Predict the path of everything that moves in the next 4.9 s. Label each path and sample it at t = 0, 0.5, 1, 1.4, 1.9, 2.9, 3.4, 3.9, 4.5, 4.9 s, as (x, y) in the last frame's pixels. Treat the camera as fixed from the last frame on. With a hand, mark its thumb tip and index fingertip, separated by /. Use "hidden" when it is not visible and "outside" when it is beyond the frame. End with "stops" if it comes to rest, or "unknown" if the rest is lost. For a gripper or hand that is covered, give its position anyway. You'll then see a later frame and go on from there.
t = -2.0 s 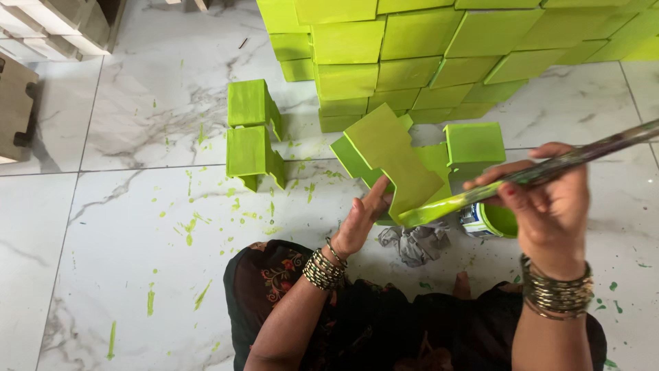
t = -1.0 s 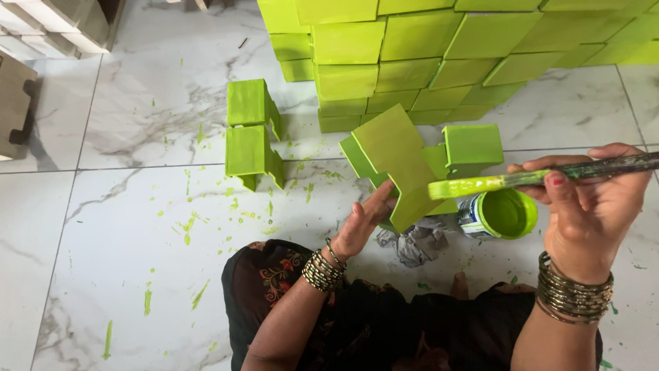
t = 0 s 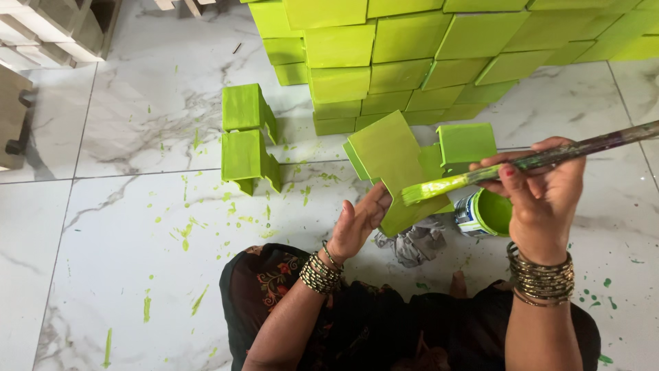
long-handled paintbrush: (535, 161) (537, 172) (569, 161) (548, 169) (529, 192) (572, 168) (557, 181) (575, 183) (576, 182) (585, 179)
green notched wooden stand: (396, 170) (388, 166) (391, 169) (384, 166) (381, 170) (384, 178) (381, 177) (380, 177) (380, 178) (386, 177)
left hand: (345, 201)/(393, 179) (339, 192)/(388, 172) (330, 186)/(391, 171) (320, 186)/(385, 172) (312, 182)/(380, 170) (309, 177)/(383, 177) (320, 175)/(380, 177) (323, 173)/(378, 179) (329, 173)/(372, 190) (332, 173)/(386, 187)
right hand: (509, 165)/(542, 153) (510, 176)/(537, 160) (555, 160)/(589, 152) (535, 172)/(567, 162) (504, 196)/(536, 177) (564, 163)/(600, 155) (526, 190)/(537, 181) (547, 193)/(556, 184) (556, 191)/(562, 179) (591, 178)/(607, 178)

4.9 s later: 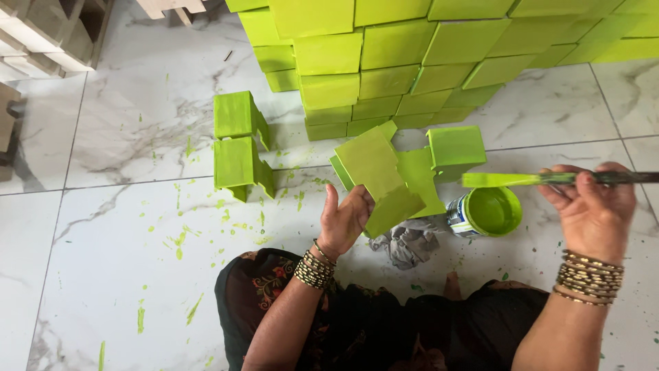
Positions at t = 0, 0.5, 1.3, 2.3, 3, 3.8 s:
long-handled paintbrush: (571, 178) (513, 175) (525, 182) (536, 190) (533, 195) (542, 168)
green notched wooden stand: (378, 180) (386, 187) (387, 187) (392, 189) (403, 211) (407, 216)
left hand: (325, 178)/(379, 191) (335, 186)/(392, 185) (328, 186)/(388, 190) (326, 185)/(386, 194) (352, 190)/(396, 221) (354, 192)/(405, 225)
right hand: (577, 177)/(592, 177) (485, 181)/(507, 168) (499, 182)/(524, 173) (517, 195)/(539, 181) (504, 200)/(523, 182) (518, 175)/(537, 159)

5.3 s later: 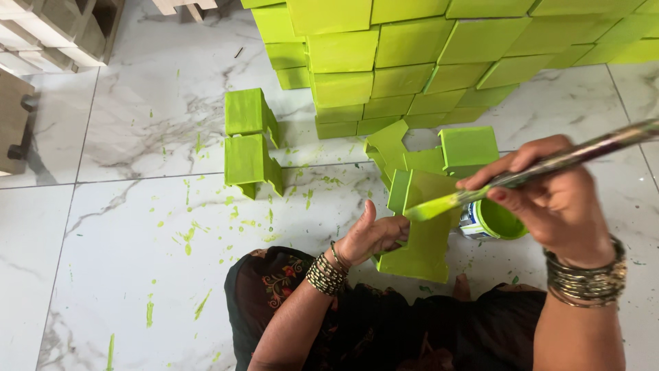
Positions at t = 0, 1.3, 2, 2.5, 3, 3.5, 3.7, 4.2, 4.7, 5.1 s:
long-handled paintbrush: (535, 172) (565, 179) (547, 195) (611, 207) (583, 197) (581, 142) (584, 150) (578, 135) (570, 141) (563, 152)
left hand: (364, 203)/(421, 227) (365, 195)/(412, 223) (367, 193)/(414, 226) (363, 189)/(409, 228) (371, 189)/(409, 237) (376, 198)/(421, 237) (376, 198)/(419, 236) (377, 200)/(418, 238) (377, 206)/(422, 226) (383, 208)/(423, 228)
right hand: (498, 183)/(513, 166) (536, 185)/(546, 173) (525, 198)/(533, 187) (596, 187)/(641, 181) (581, 200)/(594, 175) (540, 156)/(565, 133) (556, 165)/(580, 138) (539, 143)/(572, 131) (520, 156)/(553, 145) (518, 166)/(552, 148)

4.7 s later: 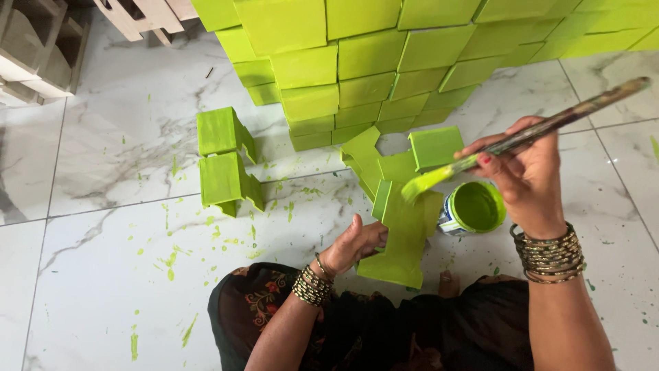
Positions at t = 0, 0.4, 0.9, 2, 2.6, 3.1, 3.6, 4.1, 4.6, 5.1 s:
long-handled paintbrush: (525, 135) (521, 146) (535, 162) (559, 144) (524, 175) (540, 183) (520, 184) (553, 185) (549, 180) (511, 160)
green notched wooden stand: (404, 233) (404, 232) (400, 228) (398, 229) (389, 222) (388, 220) (388, 220) (388, 220) (393, 227) (396, 231)
left hand: (356, 212)/(403, 228) (362, 214)/(404, 230) (353, 208)/(401, 224) (349, 200)/(398, 222) (344, 198)/(391, 220) (343, 197)/(387, 217) (345, 198)/(390, 216) (345, 193)/(390, 215) (342, 191)/(394, 223) (350, 193)/(395, 231)
right hand: (482, 153)/(511, 139) (482, 162)/(511, 143) (500, 185)/(519, 161) (525, 153)/(562, 142) (507, 183)/(515, 168) (517, 190)/(532, 181) (498, 189)/(506, 176) (523, 177)/(546, 167) (547, 181)/(561, 161) (492, 169)/(509, 146)

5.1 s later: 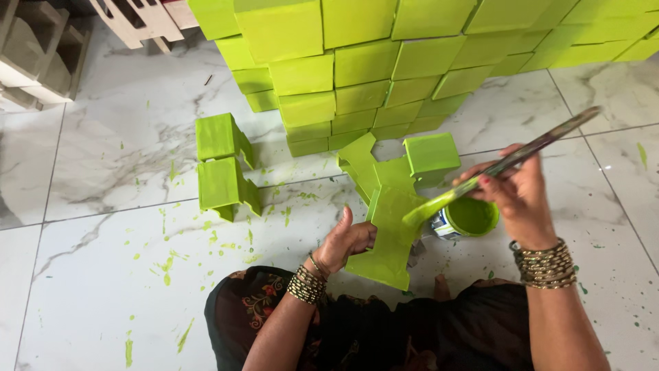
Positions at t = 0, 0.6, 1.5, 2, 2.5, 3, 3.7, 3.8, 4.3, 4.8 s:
long-handled paintbrush: (502, 165) (528, 172) (527, 142) (481, 168) (486, 154) (493, 148) (505, 138) (522, 136) (527, 176) (531, 195)
left hand: (346, 197)/(390, 236) (336, 196)/(389, 231) (354, 203)/(394, 238) (351, 204)/(397, 230) (357, 212)/(395, 233) (358, 213)/(398, 235) (355, 211)/(398, 233) (348, 209)/(392, 230) (329, 196)/(387, 228) (322, 189)/(388, 226)
right hand: (484, 174)/(500, 151) (502, 185)/(523, 164) (488, 156)/(514, 146) (456, 188)/(471, 167) (455, 170)/(477, 151) (458, 166)/(482, 150) (461, 152)/(485, 144) (489, 141)/(517, 135) (511, 178)/(533, 163) (527, 202)/(546, 181)

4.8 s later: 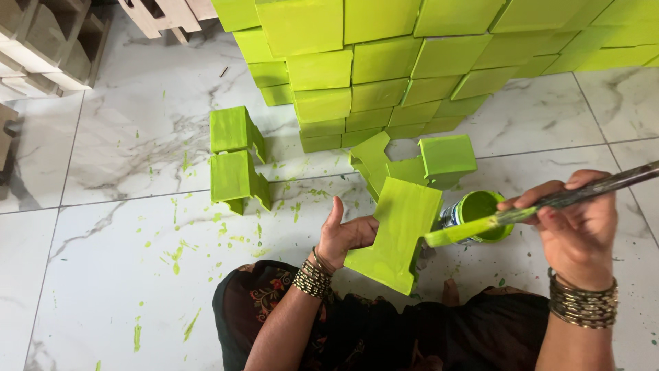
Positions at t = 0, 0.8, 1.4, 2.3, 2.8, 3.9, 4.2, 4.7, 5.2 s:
long-handled paintbrush: (551, 203) (530, 208) (521, 196) (565, 225) (538, 225) (550, 193) (552, 175) (527, 205) (532, 177)
green notched wooden stand: (399, 234) (400, 213) (402, 211) (391, 204) (395, 205) (397, 225) (397, 221) (399, 213) (395, 200)
left hand: (333, 187)/(398, 228) (336, 194)/(402, 213) (340, 197)/(405, 212) (324, 191)/(393, 203) (334, 197)/(395, 204) (330, 191)/(395, 221) (332, 185)/(389, 219) (342, 196)/(407, 207) (330, 197)/(399, 195)
right hand: (546, 210)/(568, 189) (501, 224)/(507, 204) (483, 215)/(507, 193) (542, 216)/(580, 213) (502, 221)/(537, 213) (547, 195)/(580, 185) (554, 178)/(587, 174) (494, 215)/(504, 199) (519, 175)/(546, 164)

